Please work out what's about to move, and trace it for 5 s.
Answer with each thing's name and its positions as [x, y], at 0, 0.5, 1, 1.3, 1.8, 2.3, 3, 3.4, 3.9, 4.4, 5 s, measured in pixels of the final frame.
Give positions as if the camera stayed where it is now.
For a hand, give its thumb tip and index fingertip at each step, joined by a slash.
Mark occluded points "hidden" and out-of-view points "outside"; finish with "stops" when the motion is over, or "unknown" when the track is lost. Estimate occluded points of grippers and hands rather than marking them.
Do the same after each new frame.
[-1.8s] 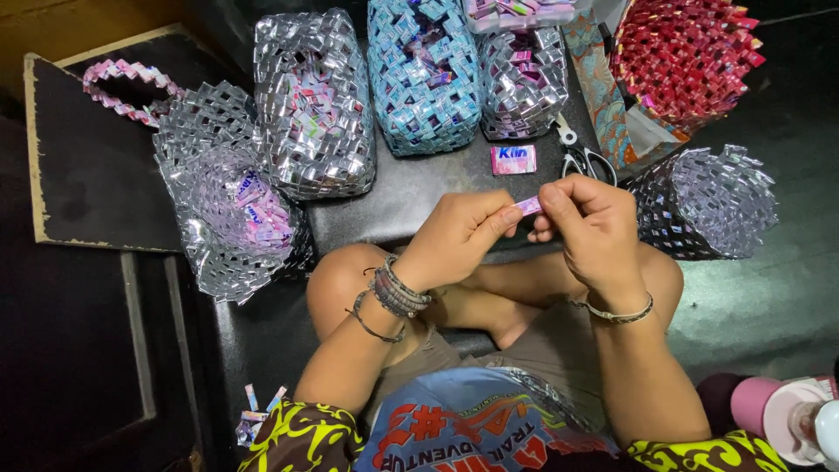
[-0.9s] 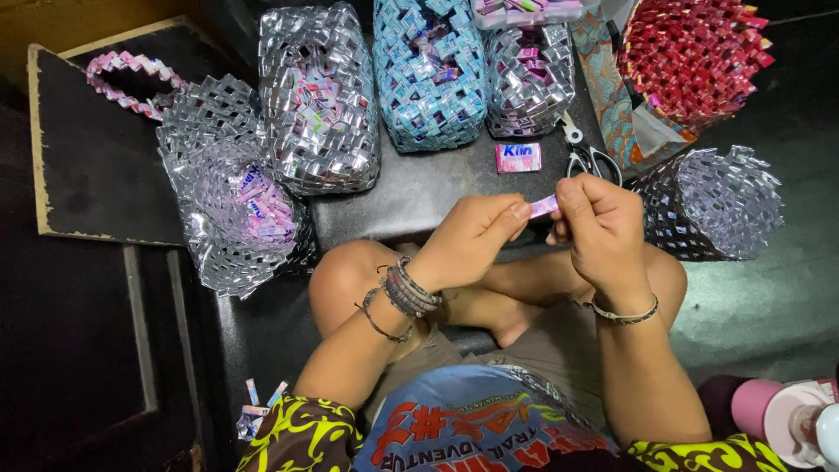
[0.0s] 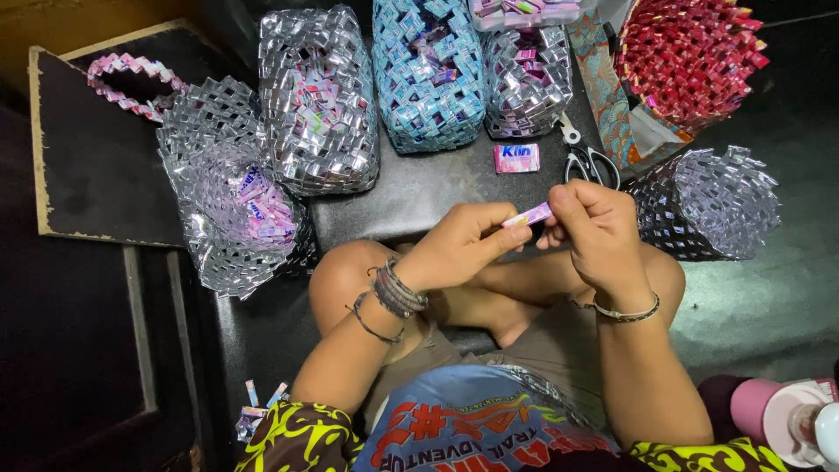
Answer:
folded pink wrapper strip: [528, 216] [540, 214] [519, 223] [515, 217] [507, 208] [515, 200] [516, 194] [528, 192] [526, 191] [532, 193] [534, 197]
left hand: [525, 229]/[508, 253] [521, 207]/[514, 247] [496, 212]/[489, 250] [482, 199]/[492, 240] [499, 211]/[485, 182] [501, 196]/[466, 166] [506, 192]/[481, 172] [507, 191]/[499, 183] [501, 191]/[511, 180] [514, 190]/[503, 190] [506, 187]/[516, 188]
right hand: [556, 188]/[553, 229] [561, 189]/[555, 229] [527, 230]/[511, 206] [529, 223]/[512, 202] [520, 213]/[508, 196] [522, 203]/[540, 164] [537, 193]/[543, 195] [536, 181]/[563, 195] [541, 185]/[552, 189] [553, 184]/[576, 188] [551, 191]/[559, 194]

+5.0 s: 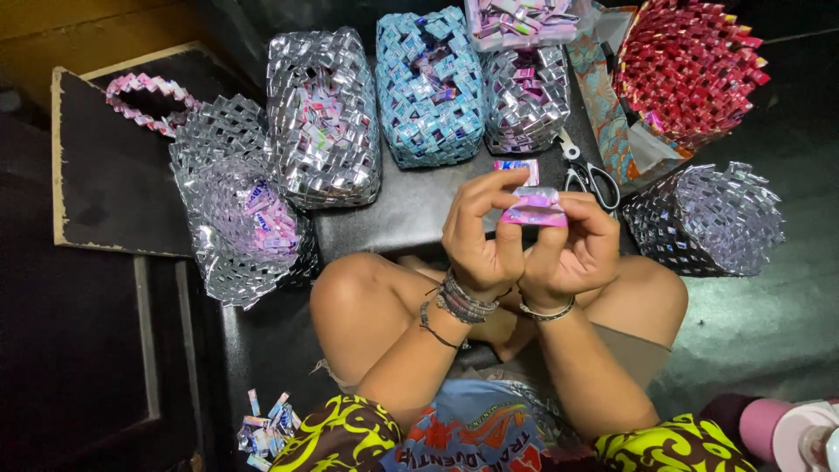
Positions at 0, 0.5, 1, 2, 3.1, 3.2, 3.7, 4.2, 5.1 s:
folded pink wrapper strip: [535, 208] [547, 235] [539, 282] [557, 224] [537, 197] [541, 192] [539, 198] [543, 211] [503, 195]
left hand: [507, 198]/[517, 199] [529, 233]/[539, 227] [498, 287]/[511, 273] [535, 233]/[552, 221] [524, 202]/[524, 198] [515, 197]/[515, 194] [519, 198]/[525, 206] [511, 207]/[524, 207] [508, 195]/[530, 205]
right hand: [552, 203]/[560, 206] [557, 238]/[565, 235] [576, 305]/[578, 302] [571, 233]/[569, 236] [568, 202]/[585, 178] [582, 184]/[594, 157] [554, 191]/[548, 202] [576, 197]/[550, 200] [514, 212]/[530, 220]

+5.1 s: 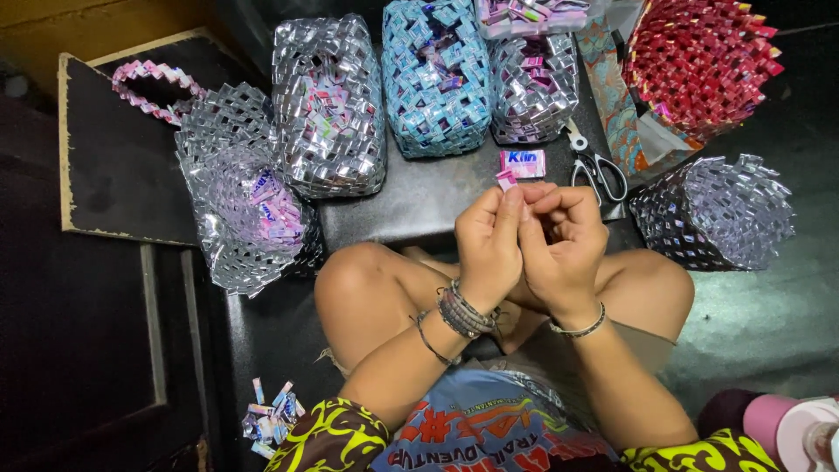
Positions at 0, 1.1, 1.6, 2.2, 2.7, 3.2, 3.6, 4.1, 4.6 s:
folded pink wrapper strip: [511, 186] [520, 202] [519, 204] [537, 220] [548, 208] [540, 198] [540, 199] [537, 203] [514, 192]
left hand: [517, 186]/[539, 197] [517, 197]/[508, 163] [513, 199]/[511, 178] [526, 196]/[514, 198] [531, 209]/[527, 183] [533, 197]/[531, 193] [528, 197]/[527, 195] [517, 199]/[515, 194] [532, 204]/[547, 196]
right hand: [522, 204]/[539, 212] [543, 206]/[548, 189] [517, 226]/[537, 193] [558, 205]/[567, 215] [572, 199]/[582, 207] [559, 213]/[583, 194] [554, 194]/[547, 205] [565, 205]/[556, 193] [534, 209]/[545, 202]

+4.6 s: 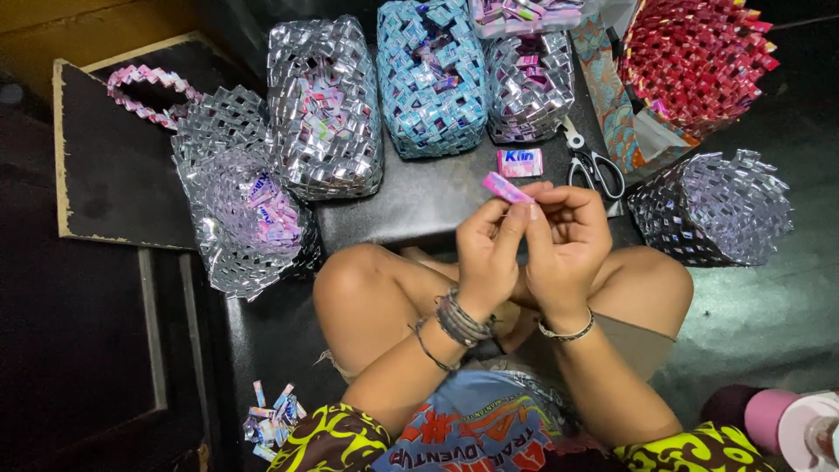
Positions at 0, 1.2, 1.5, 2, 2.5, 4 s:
left hand: [527, 201]/[542, 194] [493, 199]/[513, 193] [519, 204]/[539, 189] [503, 196]/[537, 193] [503, 171]/[527, 167] [502, 177]/[503, 150]
right hand: [529, 207]/[539, 200] [514, 215]/[523, 207] [515, 209]/[513, 211] [514, 215]/[504, 234] [518, 207]/[507, 223] [526, 172]/[540, 151]

